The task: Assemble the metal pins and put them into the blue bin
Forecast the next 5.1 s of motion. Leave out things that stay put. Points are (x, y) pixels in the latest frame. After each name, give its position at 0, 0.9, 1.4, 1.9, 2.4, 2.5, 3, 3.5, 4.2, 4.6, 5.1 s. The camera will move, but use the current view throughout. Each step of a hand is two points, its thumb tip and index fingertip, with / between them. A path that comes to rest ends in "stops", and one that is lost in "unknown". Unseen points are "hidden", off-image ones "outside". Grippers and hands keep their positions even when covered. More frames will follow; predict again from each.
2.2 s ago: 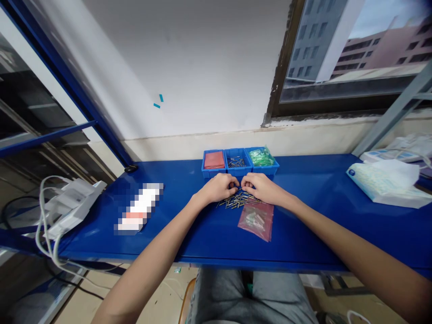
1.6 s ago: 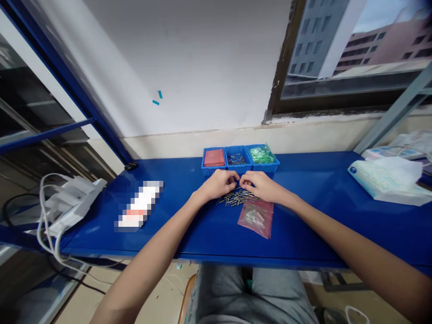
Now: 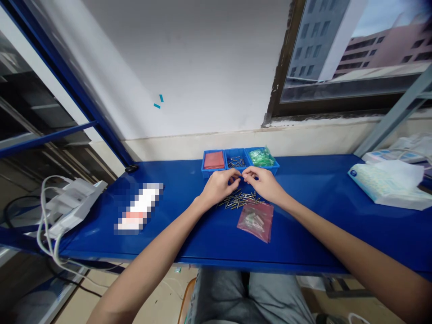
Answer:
left hand: (240, 180)/(242, 178) (237, 177)/(239, 176) (240, 175)/(243, 174) (238, 176)/(241, 174) (239, 177)/(242, 176) (240, 177)/(243, 176) (238, 176)/(242, 175) (241, 175)/(240, 173) (231, 175)/(237, 172) (230, 180)/(234, 180) (237, 181)/(237, 181)
right hand: (244, 175)/(242, 178) (242, 174)/(243, 177) (242, 178)/(241, 177) (241, 177)/(242, 181) (242, 176)/(240, 177) (242, 177)/(241, 179) (242, 176)/(242, 180) (242, 179)/(243, 183) (244, 183)/(241, 182) (243, 188)/(240, 190) (245, 178)/(243, 181)

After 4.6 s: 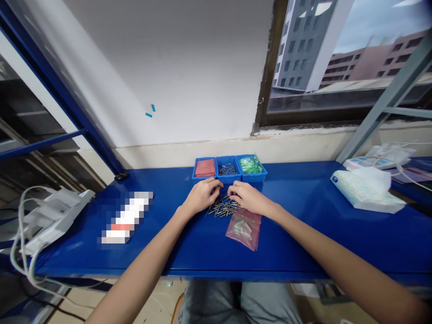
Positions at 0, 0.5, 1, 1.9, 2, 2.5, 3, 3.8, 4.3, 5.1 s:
left hand: (219, 188)/(224, 188) (226, 189)/(226, 189) (223, 184)/(225, 183) (223, 185)/(227, 183) (223, 185)/(227, 182) (225, 182)/(227, 175) (224, 184)/(227, 182) (225, 183)/(228, 180) (224, 183)/(226, 182) (228, 181)/(230, 178)
right hand: (233, 195)/(231, 198) (235, 186)/(233, 189) (230, 185)/(228, 188) (228, 185)/(226, 189) (231, 183)/(225, 184) (228, 185)/(227, 187) (229, 185)/(228, 189) (229, 185)/(228, 192) (230, 182)/(228, 186) (229, 184)/(227, 186)

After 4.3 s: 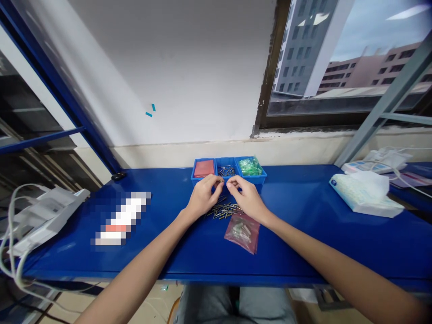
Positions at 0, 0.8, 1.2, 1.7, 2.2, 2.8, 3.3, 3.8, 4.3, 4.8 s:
small metal pin: (225, 182) (229, 181) (226, 167) hidden hidden hidden hidden hidden hidden hidden
left hand: (223, 184)/(226, 183) (227, 182)/(230, 179) (214, 179)/(214, 180) (220, 192)/(220, 194) (218, 196)/(218, 198) (221, 190)/(222, 192) (223, 189)/(225, 192) (226, 190)/(226, 190) (224, 186)/(227, 184) (222, 187)/(228, 177)
right hand: (229, 183)/(227, 187) (228, 184)/(226, 187) (229, 170)/(230, 165) (230, 193)/(229, 195) (229, 194)/(229, 196) (228, 193)/(226, 195) (228, 192)/(226, 197) (230, 187)/(227, 193) (230, 187)/(227, 191) (227, 188)/(227, 187)

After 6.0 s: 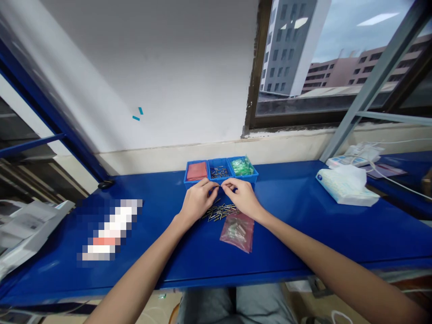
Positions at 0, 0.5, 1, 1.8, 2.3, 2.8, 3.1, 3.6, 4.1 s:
small metal pin: (220, 185) (220, 186) (222, 165) hidden hidden hidden hidden hidden hidden
left hand: (217, 188)/(220, 187) (218, 186)/(220, 183) (213, 188)/(218, 186) (220, 201)/(219, 201) (219, 190)/(220, 193) (215, 185)/(211, 183) (213, 189)/(216, 185) (215, 190)/(216, 188) (217, 186)/(217, 183)
right hand: (224, 187)/(220, 189) (221, 190)/(220, 192) (224, 167)/(223, 167) (230, 194)/(226, 198) (222, 191)/(220, 193) (219, 190)/(221, 197) (220, 189)/(221, 195) (219, 192)/(217, 193) (220, 189)/(217, 191)

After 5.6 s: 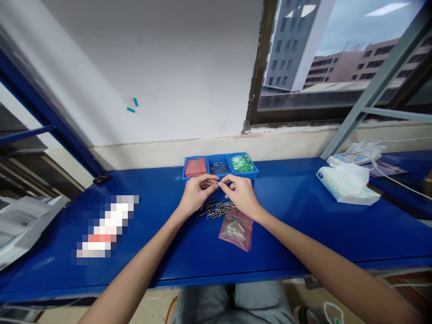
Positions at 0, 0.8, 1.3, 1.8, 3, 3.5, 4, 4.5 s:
small metal pin: hidden hidden hidden hidden hidden (216, 194) (218, 191) (219, 186)
left hand: (219, 185)/(220, 179) (212, 178)/(214, 174) (208, 183)/(212, 180) (212, 195)/(212, 192) (212, 198)/(216, 191) (215, 196)/(219, 190) (216, 191)/(218, 191) (216, 189)/(220, 186)
right hand: (221, 183)/(220, 186) (226, 179)/(221, 180) (224, 184)/(218, 184) (219, 195)/(217, 197) (221, 198)/(218, 200) (221, 196)/(219, 198) (222, 191)/(221, 193) (220, 188)/(222, 194)

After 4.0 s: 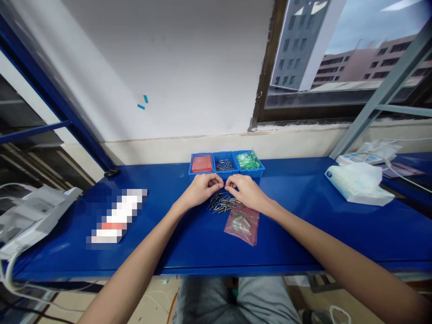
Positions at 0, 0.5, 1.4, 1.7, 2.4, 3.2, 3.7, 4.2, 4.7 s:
small metal pin: (224, 186) (225, 181) (225, 179) (224, 180) (225, 177) (222, 180) (224, 180) (226, 178) (230, 164)
left hand: (222, 186)/(224, 186) (222, 184)/(226, 181) (222, 180)/(226, 177) (221, 180)/(225, 179) (224, 180)/(229, 177) (222, 178)/(222, 174) (222, 181)/(227, 175) (223, 181)/(226, 177) (217, 173)/(219, 167)
right hand: (227, 187)/(227, 188) (226, 183)/(227, 189) (226, 182)/(226, 187) (225, 181)/(226, 189) (226, 180)/(224, 181) (224, 183)/(223, 186) (226, 182)/(226, 188) (228, 180)/(226, 182) (233, 163)/(232, 167)

